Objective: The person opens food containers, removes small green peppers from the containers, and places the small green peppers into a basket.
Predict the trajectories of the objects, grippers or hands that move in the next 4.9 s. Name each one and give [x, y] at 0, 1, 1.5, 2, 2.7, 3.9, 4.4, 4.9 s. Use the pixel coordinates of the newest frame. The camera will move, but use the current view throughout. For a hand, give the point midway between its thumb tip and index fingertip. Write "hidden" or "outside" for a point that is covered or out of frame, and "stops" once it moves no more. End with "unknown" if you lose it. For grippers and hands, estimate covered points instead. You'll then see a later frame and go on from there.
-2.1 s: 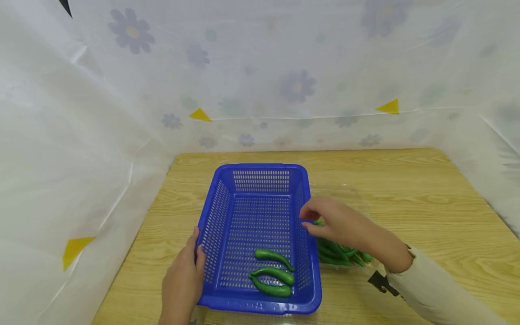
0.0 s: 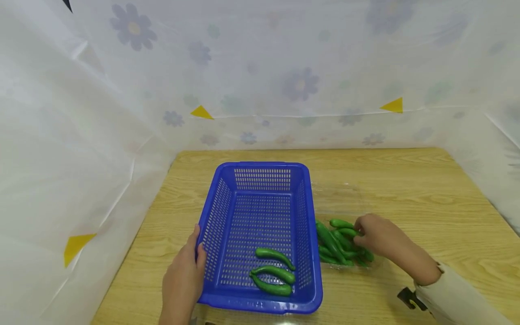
slender curved green pepper: [349, 232] [342, 223] [313, 229] [290, 241] [277, 251] [273, 258] [273, 262] [273, 263]
right hand: [358, 238] [353, 226] [325, 233] [301, 243] [285, 252] [282, 261] stops

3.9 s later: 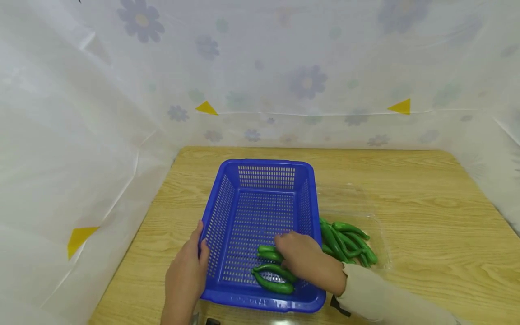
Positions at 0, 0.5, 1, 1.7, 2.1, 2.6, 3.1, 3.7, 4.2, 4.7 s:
small green pepper: hidden hidden hidden hidden hidden hidden hidden hidden [336, 236] [337, 224]
right hand: [284, 259] [282, 263] [284, 262] [281, 258] [287, 253] [319, 241] [342, 240] [347, 241] [342, 244] [349, 234]

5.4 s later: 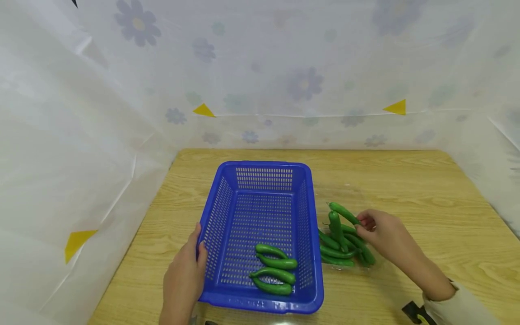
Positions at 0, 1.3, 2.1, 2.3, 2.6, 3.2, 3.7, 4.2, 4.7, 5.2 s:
small green pepper: [344, 213] [312, 210] [285, 214] [284, 214] [283, 216] [274, 222] [271, 225] [271, 228] stops
dark green pepper: [337, 231] [311, 233] [281, 234] [282, 234] [281, 235] [275, 240] stops
right hand: [358, 226] [327, 223] [302, 225] [301, 224] [299, 225] [290, 227] [287, 230] [285, 231] [288, 234] [288, 235]

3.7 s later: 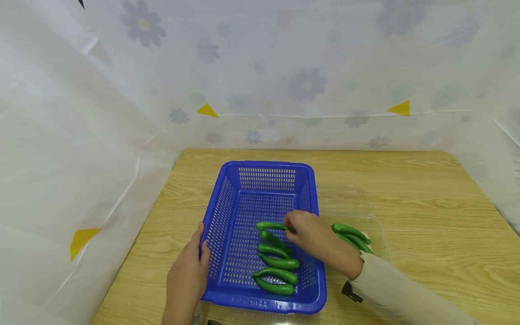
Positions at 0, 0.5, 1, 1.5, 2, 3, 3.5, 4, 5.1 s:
right hand: [289, 230] [287, 232] [290, 235] [290, 235] [290, 237] [282, 231] [301, 233] [329, 236] [336, 246]

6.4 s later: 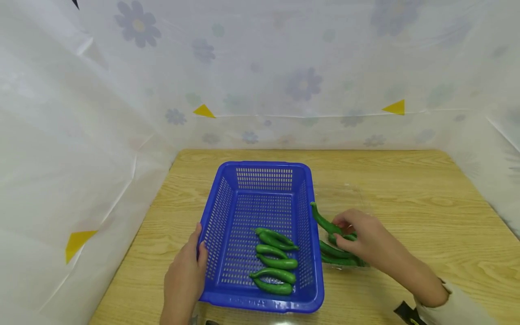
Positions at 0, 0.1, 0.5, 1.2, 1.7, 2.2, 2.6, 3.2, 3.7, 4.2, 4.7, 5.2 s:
pointed green pepper: [327, 225] [321, 227] [292, 235] [270, 245] [271, 250] [272, 254] stops
right hand: [336, 233] [331, 235] [306, 243] [282, 251] [286, 253] [291, 254] [292, 254] [280, 254] [291, 245] [316, 239] [338, 241] [337, 254]

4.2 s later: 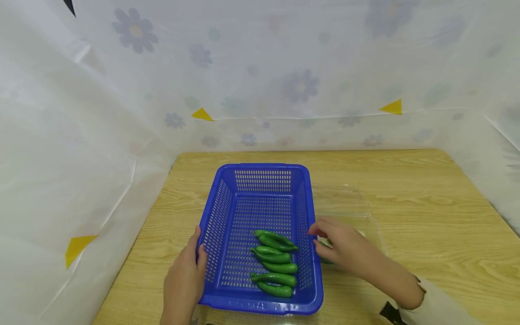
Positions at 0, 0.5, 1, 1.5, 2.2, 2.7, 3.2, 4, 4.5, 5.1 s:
thick green pepper: [336, 252] [336, 252] [332, 252] [330, 251] [338, 236] [336, 233] [305, 238] [271, 255] [270, 266] [267, 272]
right hand: [315, 240] [337, 242] [337, 255] [336, 255] [344, 241] [344, 239] [314, 243] [280, 257] [281, 268] [279, 275]

